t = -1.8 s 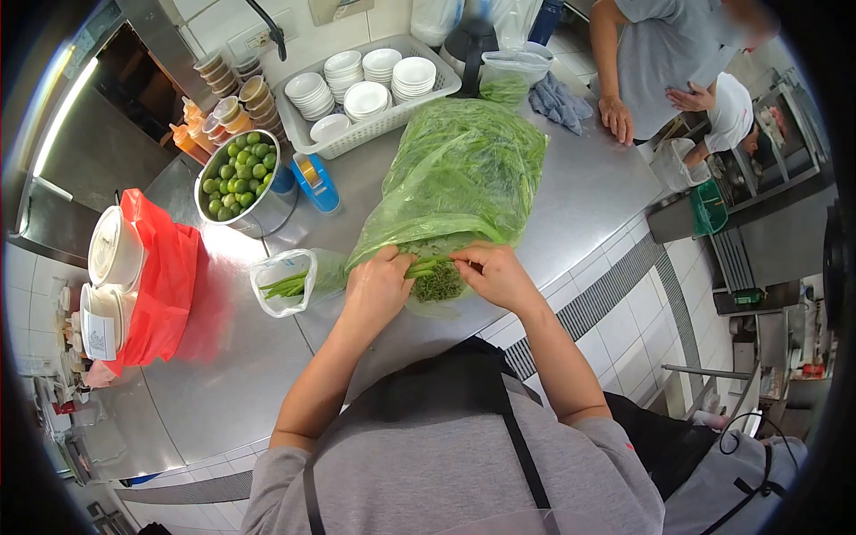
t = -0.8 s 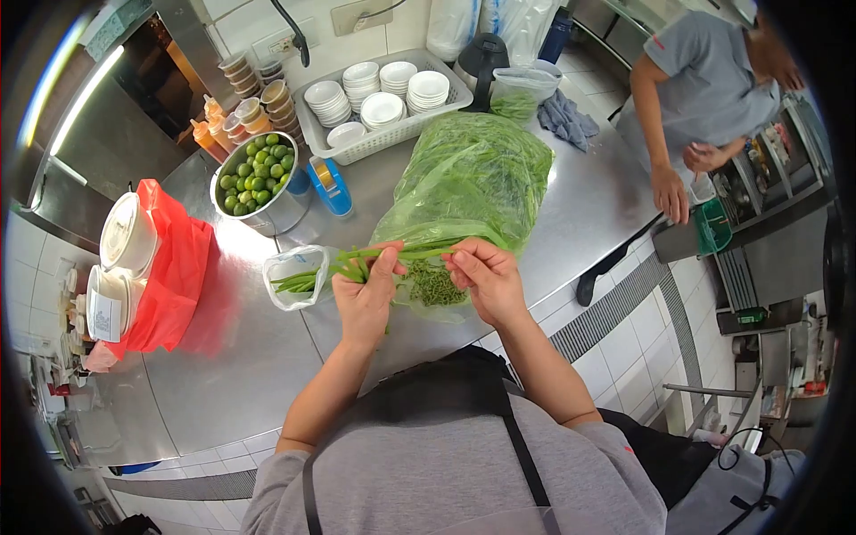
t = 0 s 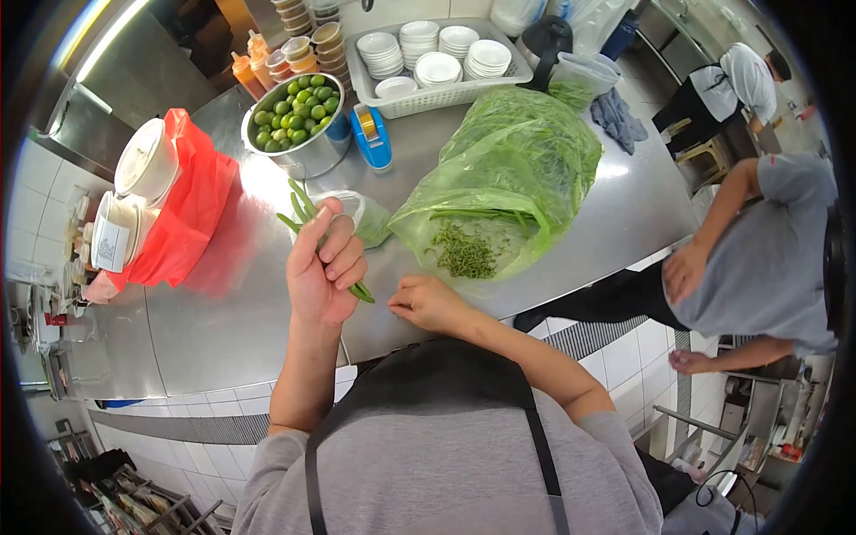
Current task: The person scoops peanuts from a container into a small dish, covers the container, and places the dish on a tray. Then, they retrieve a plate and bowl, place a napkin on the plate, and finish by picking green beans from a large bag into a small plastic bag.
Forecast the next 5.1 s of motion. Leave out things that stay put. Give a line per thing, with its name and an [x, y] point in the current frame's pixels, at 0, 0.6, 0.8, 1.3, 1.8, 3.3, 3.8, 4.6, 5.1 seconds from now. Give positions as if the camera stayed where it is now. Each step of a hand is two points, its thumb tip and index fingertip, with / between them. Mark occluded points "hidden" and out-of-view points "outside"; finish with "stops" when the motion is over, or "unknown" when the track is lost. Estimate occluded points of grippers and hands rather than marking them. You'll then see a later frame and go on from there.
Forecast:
small clear plastic bag: [358, 218] [358, 218] [358, 218] [358, 218] [358, 218] [297, 223] [329, 208] [342, 212] [342, 212]
small bunch of green beans: [325, 243] [322, 227] [321, 222] [324, 207] [391, 227] [289, 227] hidden hidden hidden
right hand: [395, 310]/[395, 308] [418, 297]/[420, 291] [465, 243]/[465, 233] [414, 302]/[420, 299] [427, 264]/[419, 234] [304, 230]/[296, 219] [358, 161]/[369, 160] [650, 114]/[651, 110] [607, 125]/[607, 119]

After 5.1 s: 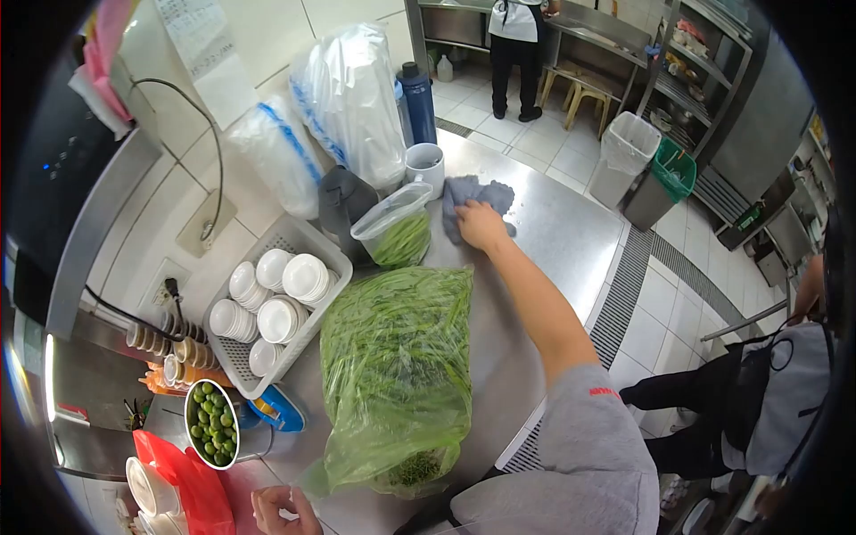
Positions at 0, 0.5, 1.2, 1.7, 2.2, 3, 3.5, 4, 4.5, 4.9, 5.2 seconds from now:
blue-grey cloth: [476, 205] [528, 194] [531, 257] [631, 385] [465, 221] stops
bunch of green beans: hidden hidden hidden hidden hidden hidden [374, 479] [369, 487] [339, 496] [363, 524] [359, 498]
left hand: [290, 488]/[286, 495] [293, 456]/[290, 461] [294, 470]/[295, 478] [335, 510]/[330, 514] outside [391, 503]/[384, 490] [373, 483]/[368, 473] [373, 490]/[376, 483] [337, 497]/[339, 488] [377, 517]/[375, 514] [368, 499]/[358, 483]
right hand: [462, 224]/[459, 213] [525, 206]/[520, 199] [540, 285]/[531, 276] [636, 383]/[630, 378] [506, 249]/[499, 230] [406, 434]/[402, 428] [390, 484]/[382, 481] [372, 482]/[369, 480] [384, 484]/[383, 483] [378, 456]/[376, 449] [366, 496]/[364, 493]

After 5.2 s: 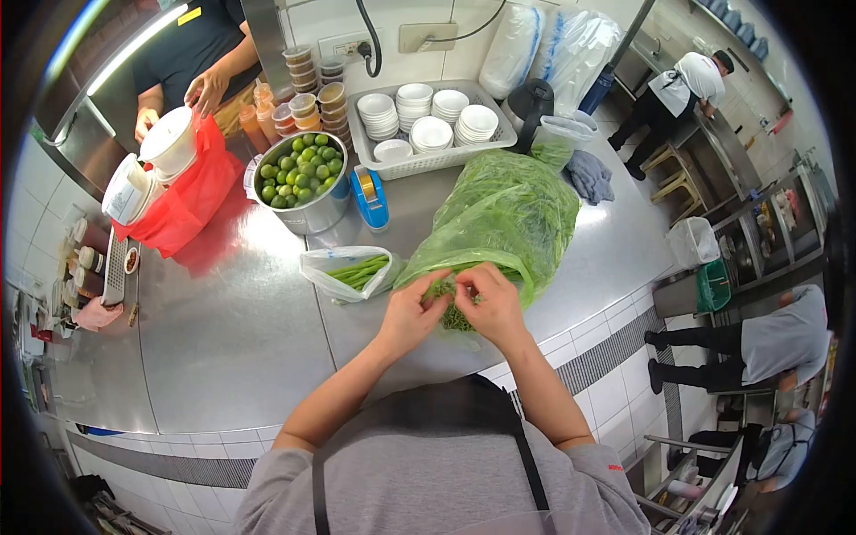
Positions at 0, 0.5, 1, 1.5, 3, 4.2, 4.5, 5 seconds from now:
bunch of green beans: [431, 297] [428, 275] [407, 284] [407, 297] [452, 294] [392, 282] [392, 301] [420, 307]
left hand: [443, 299]/[442, 281] [454, 282]/[448, 277] [424, 282]/[424, 277] [392, 269]/[409, 264] [459, 299]/[460, 289] [421, 271]/[413, 277] [393, 267]/[408, 291] [448, 303]/[447, 292]
right hand: [459, 286]/[462, 281] [474, 294]/[476, 287] [474, 280]/[469, 282] [454, 321]/[451, 325] [508, 292]/[501, 271] [481, 291]/[480, 284] [480, 282]/[479, 273] [476, 295]/[476, 280]

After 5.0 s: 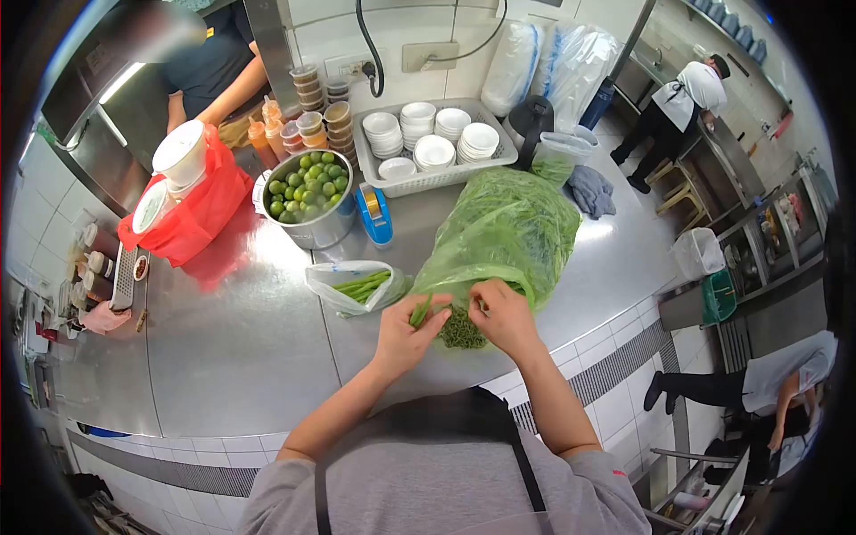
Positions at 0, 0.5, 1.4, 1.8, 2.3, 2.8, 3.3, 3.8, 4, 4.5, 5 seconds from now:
bunch of green beans: [420, 316] [452, 312] [423, 295] [432, 309] [466, 322] [427, 281] [400, 286] [407, 303] [416, 304] [462, 306] [430, 282]
left hand: [448, 311]/[446, 301] [457, 315]/[459, 301] [449, 290]/[446, 290] [447, 292]/[456, 301] [452, 329]/[465, 315] [457, 290]/[449, 285] [416, 263]/[419, 262] [410, 279]/[422, 276] [417, 283]/[427, 279] [467, 313]/[468, 299] [460, 292]/[455, 285]
right hand: [476, 304]/[476, 290] [496, 300]/[490, 293] [472, 307]/[474, 299] [492, 311]/[498, 310] [496, 333]/[499, 325] [494, 302]/[487, 297] [468, 312]/[463, 309] [502, 294]/[499, 294] [479, 294]/[485, 292] [492, 309]/[495, 297] [490, 303]/[491, 299]

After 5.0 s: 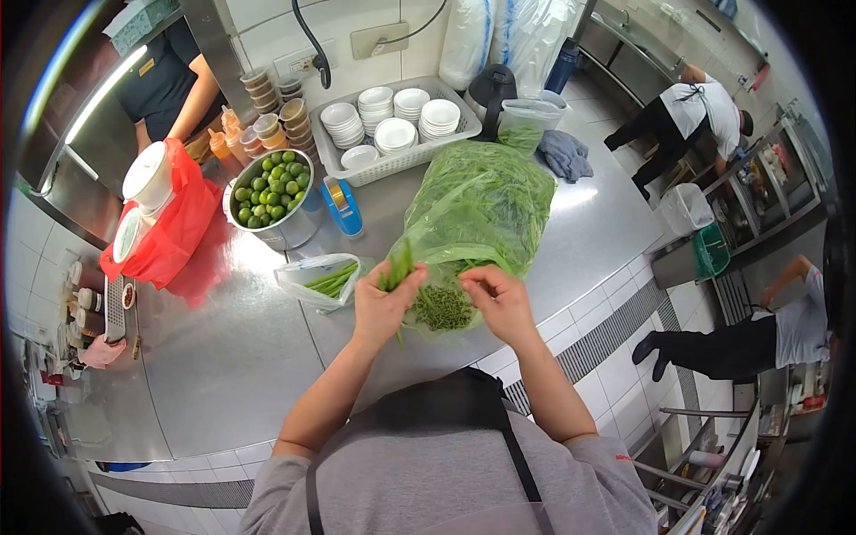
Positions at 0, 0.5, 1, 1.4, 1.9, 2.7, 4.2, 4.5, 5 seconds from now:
bunch of green beans: [397, 273] [384, 279] [413, 322] [408, 298] [450, 301] [368, 282] [429, 299] [393, 274] [380, 290]
left hand: [429, 279]/[425, 272] [409, 269]/[408, 266] [433, 311]/[427, 305] [436, 292]/[427, 304] [459, 304]/[457, 290] [390, 267]/[399, 266] [445, 309]/[437, 297] [419, 269]/[419, 267] [398, 275]/[403, 270]
right hand: [462, 287]/[463, 282] [444, 304]/[444, 300] [446, 304]/[446, 303] [481, 281]/[486, 279] [481, 295]/[482, 290] [455, 282]/[448, 280] [463, 294]/[463, 291] [452, 294]/[450, 289] [461, 294]/[455, 296]

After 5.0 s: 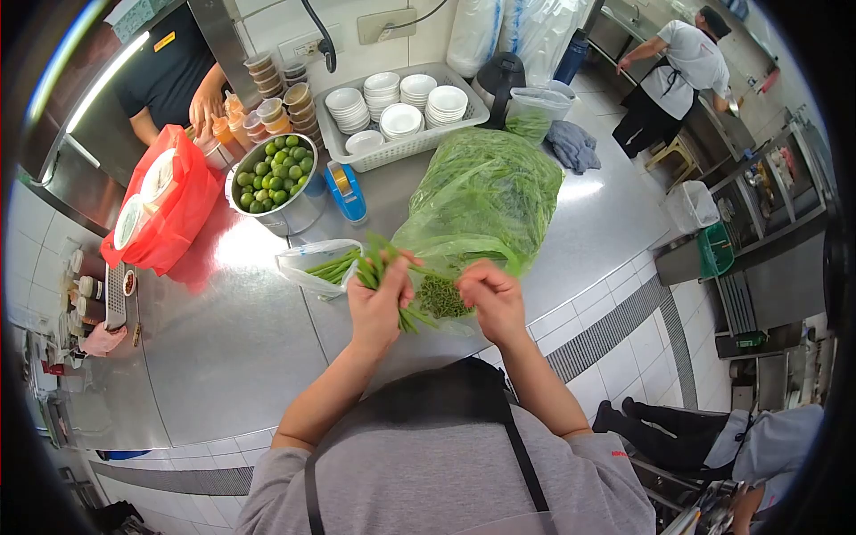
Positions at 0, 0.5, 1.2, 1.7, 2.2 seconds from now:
small clear plastic bag: [320, 266] [320, 266] [271, 298] [283, 296] [315, 257]
bunch of green beans: [383, 277] [419, 272] [326, 217] [304, 261] hidden
left hand: [402, 262]/[407, 257] [410, 247]/[419, 251] [301, 291]/[268, 249] [295, 278]/[287, 247] [296, 226]/[316, 192]
right hand: [465, 283]/[460, 284] [474, 269]/[453, 247] [319, 201]/[313, 205] [306, 272]/[299, 259] [351, 227]/[344, 213]

